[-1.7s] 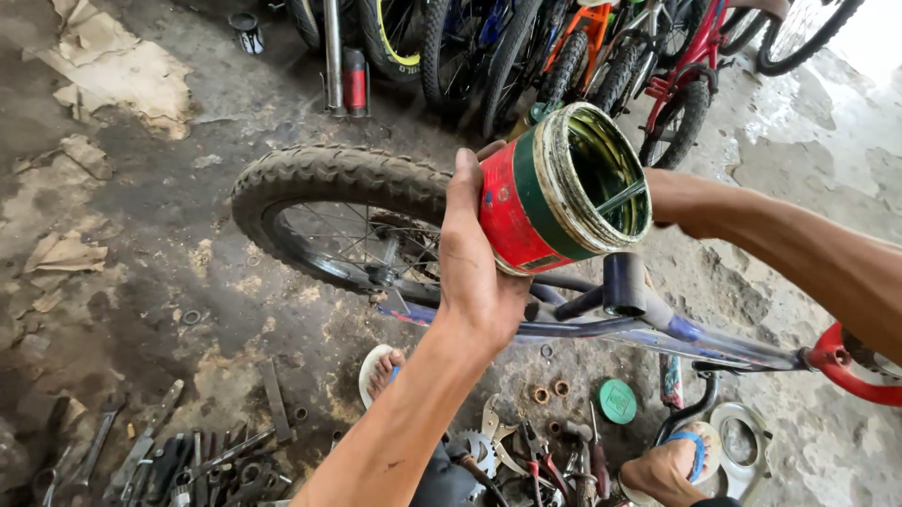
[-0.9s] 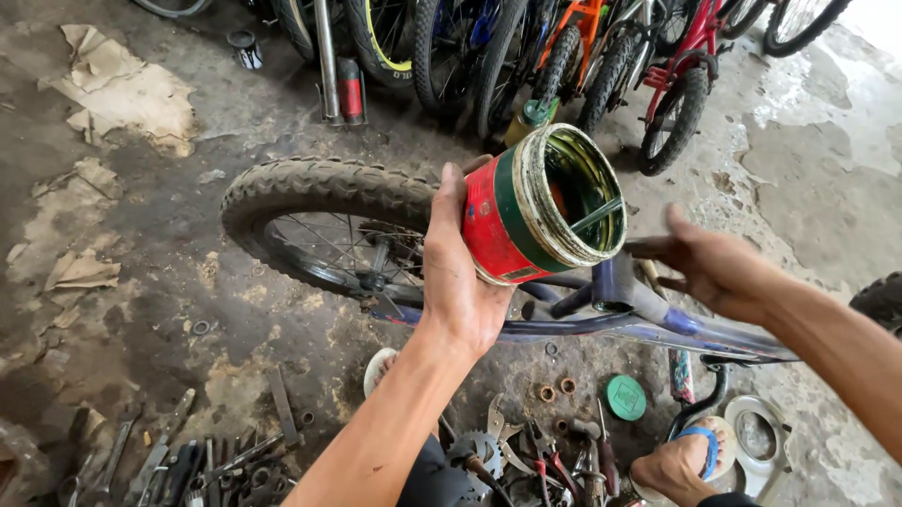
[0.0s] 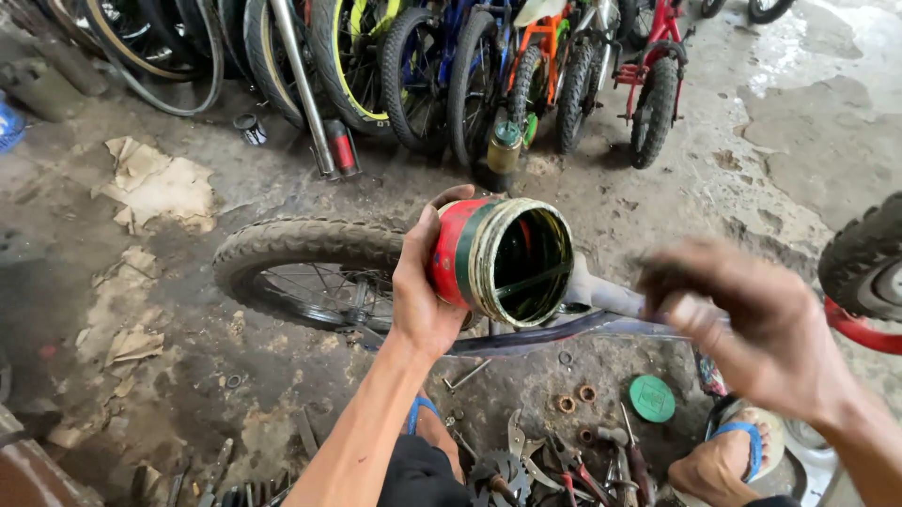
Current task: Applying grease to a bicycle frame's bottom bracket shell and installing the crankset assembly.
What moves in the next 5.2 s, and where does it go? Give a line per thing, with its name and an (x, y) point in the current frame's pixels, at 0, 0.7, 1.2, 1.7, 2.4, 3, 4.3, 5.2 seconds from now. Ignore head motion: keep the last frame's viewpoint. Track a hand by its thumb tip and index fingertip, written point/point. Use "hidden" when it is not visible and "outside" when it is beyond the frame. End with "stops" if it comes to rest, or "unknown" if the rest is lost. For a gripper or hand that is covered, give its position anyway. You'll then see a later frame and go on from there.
red and green grease jar: (500, 259) (559, 293) (555, 294) (549, 289) (535, 284) (528, 283) (478, 215) (422, 222)
left hand: (430, 212)/(468, 191) (525, 235)/(551, 228) (520, 238)/(547, 222) (520, 234)/(540, 213) (486, 229)/(516, 208) (488, 238)/(511, 213) (393, 196)/(423, 186) (318, 216)/(358, 195)
right hand: (663, 315)/(632, 259) (661, 317)/(626, 270) (641, 355)/(596, 305) (599, 380)/(569, 357) (586, 363)/(538, 312) (547, 383)/(513, 333) (554, 255)/(553, 253) (565, 253)/(561, 239)

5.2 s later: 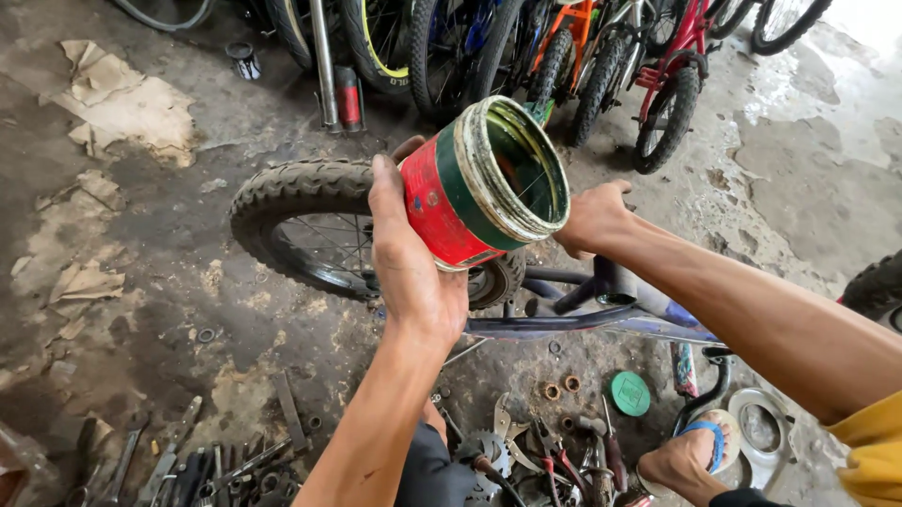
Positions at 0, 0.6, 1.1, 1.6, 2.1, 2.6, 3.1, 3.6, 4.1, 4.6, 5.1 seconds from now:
red and green grease jar: (483, 183) (463, 192) (504, 214) (557, 211) (554, 235) (563, 232) (580, 236) (561, 237) (574, 334) (536, 358) (548, 356)
left hand: (375, 159)/(415, 145) (358, 166)/(400, 154) (372, 202)/(429, 180) (418, 202)/(463, 180) (416, 227)/(467, 195) (434, 214)/(489, 188) (454, 215)/(503, 190) (437, 212)/(498, 188) (437, 311)/(472, 304) (476, 356)/(487, 358) (497, 390)/(496, 364)
right hand: (585, 244)/(580, 230) (611, 229)/(587, 225) (642, 203)/(579, 234) (636, 211)/(581, 230) (643, 187)/(594, 231) (629, 205)/(587, 195) (622, 184)/(602, 226) (687, 195)/(633, 238) (760, 287)/(692, 296) (754, 451)/(730, 404) (726, 466)/(707, 441)

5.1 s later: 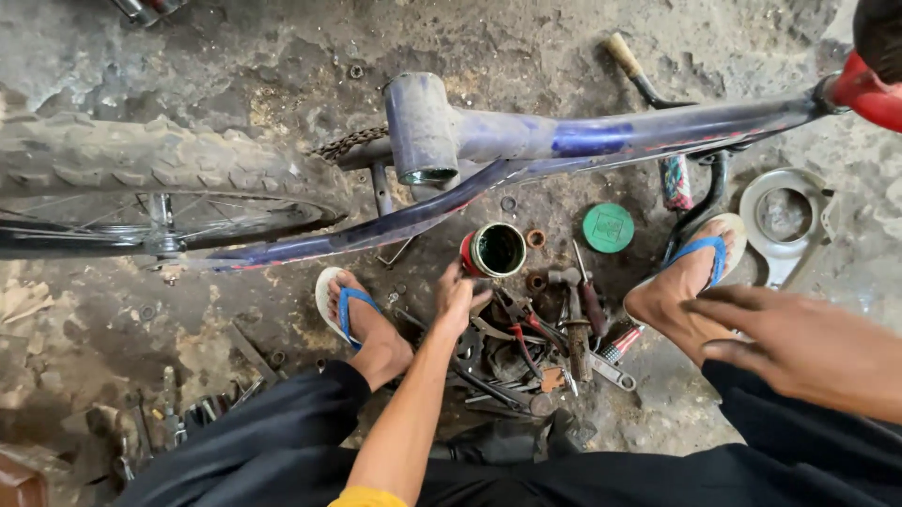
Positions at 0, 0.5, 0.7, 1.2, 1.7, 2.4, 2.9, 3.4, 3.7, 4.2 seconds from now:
red and green grease jar: (493, 252) (492, 263) (491, 267) (517, 243) (512, 209) stops
one-piece crankset with chainring: (469, 359) (469, 359) (469, 359) (469, 359) (469, 359) (469, 359) (480, 340) (502, 343) (478, 340) (459, 341)
rusty bearing cone ring: (536, 238) (536, 238) (536, 238) hidden hidden (494, 355) (523, 361) (585, 357) (589, 353) (568, 394)
left hand: (471, 285)/(469, 254) (495, 294)/(465, 242) (498, 299)/(468, 245) (527, 261)/(496, 237) (476, 315)/(481, 301) (408, 313)/(403, 320) (444, 324)/(444, 331) (498, 358)/(483, 319) (453, 332)/(462, 329) (422, 328)/(429, 326)
right hand: (714, 353)/(698, 318) (664, 363)/(650, 323) (629, 368)/(633, 356) (542, 289)/(535, 264) (541, 280)/(548, 255) (497, 351)/(497, 350) (531, 373)/(518, 365) (595, 363)/(583, 357) (605, 370)/(595, 347) (593, 404)/(571, 385)

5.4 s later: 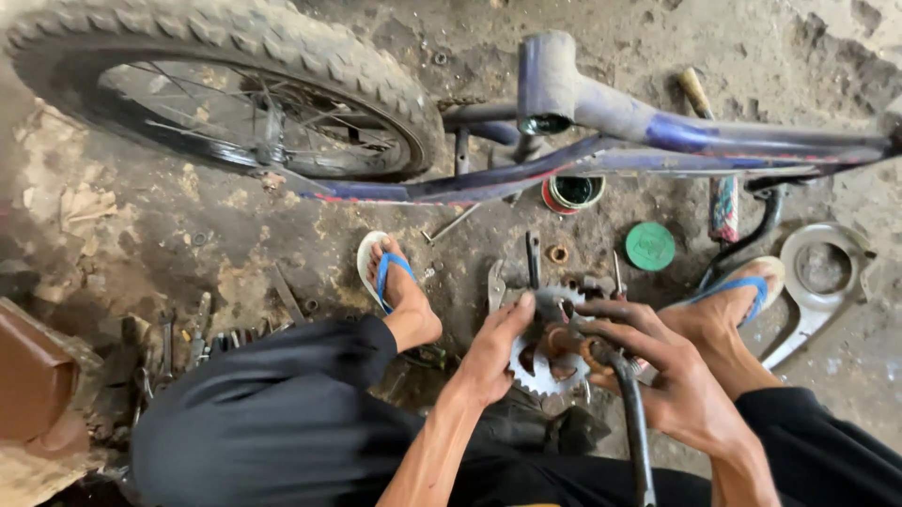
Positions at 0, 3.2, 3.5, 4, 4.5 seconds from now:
one-piece crankset with chainring: (555, 342) (462, 146) outside outside (481, 23)
rusty bearing cone ring: (593, 351) (472, 128) outside outside (481, 21)
left hand: (527, 300)/(555, 312) (371, 36)/(486, 39) outside outside outside
right hand: (596, 385)/(578, 327) outside/(762, 63) (756, 88)/(754, 102) (752, 98)/(743, 99) (745, 96)/(735, 101)

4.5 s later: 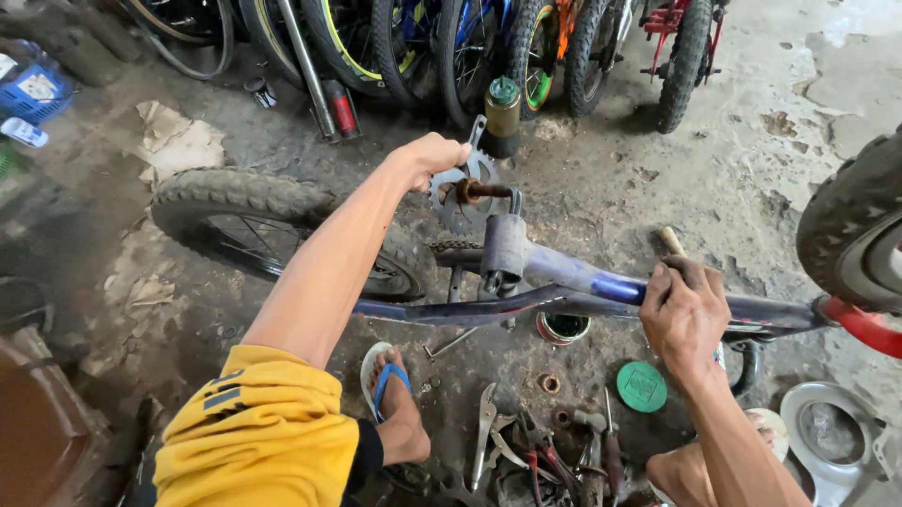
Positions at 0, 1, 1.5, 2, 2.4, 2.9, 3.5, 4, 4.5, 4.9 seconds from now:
one-piece crankset with chainring: (467, 193) (483, 205) (523, 196) (514, 201) (498, 201) (498, 194) (495, 186) (497, 191) (503, 194) (507, 195)
rusty bearing cone ring: (469, 190) (485, 208) (519, 205) hidden hidden hidden hidden hidden hidden hidden
rusty bearing cone ring: (550, 383) (550, 383) (550, 383) (550, 383) (550, 383) (550, 383) (529, 368) (504, 351) (495, 326) (497, 323)
left hand: (465, 160)/(449, 156) (482, 191)/(483, 184) (546, 168)/(553, 152) (526, 197)/(533, 159) (513, 186)/(519, 155) (502, 178)/(504, 168) (500, 183)/(508, 146) (504, 182)/(514, 146) (505, 184)/(519, 149) (511, 185)/(524, 150)
right hand: (660, 267)/(657, 269) (663, 263)/(658, 268) (666, 268)/(657, 273) (668, 269)/(661, 271) (651, 264)/(648, 267) (552, 406)/(558, 393) (554, 399)/(563, 399) (516, 360)/(513, 351) (504, 336)/(505, 322) (505, 345)/(513, 320)

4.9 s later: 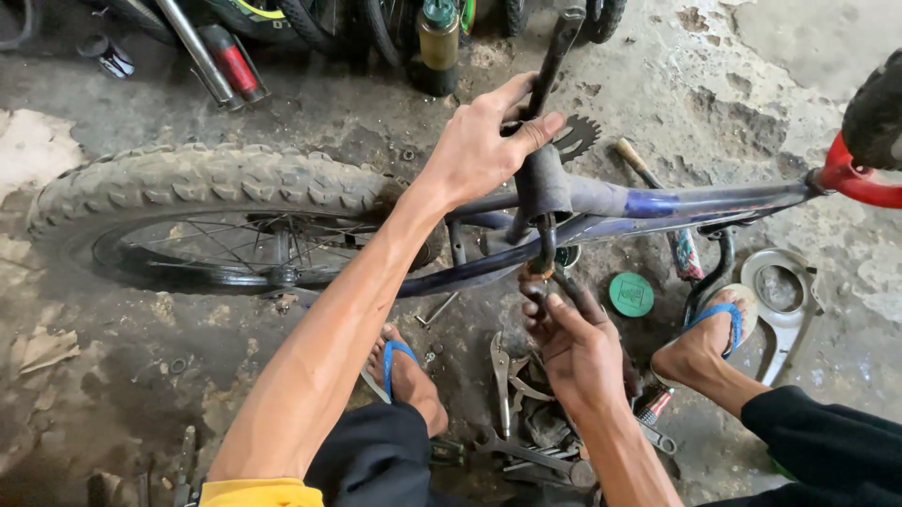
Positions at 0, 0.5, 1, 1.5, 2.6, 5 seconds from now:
one-piece crankset with chainring: (547, 138) (546, 139) (541, 142) (544, 143) (546, 144) (579, 156)
rusty bearing cone ring: (534, 280) (553, 246) (548, 227) (551, 226) hidden hidden
left hand: (563, 125)/(550, 80) (560, 125)/(546, 85) (554, 129)/(543, 91) (560, 130)/(547, 91) (556, 130)/(548, 93) outside
right hand: (557, 301)/(552, 273) (546, 278)/(576, 249) (528, 250)/(566, 233) (536, 240)/(567, 231) (502, 308)/(539, 247) (597, 45)/(555, 45)

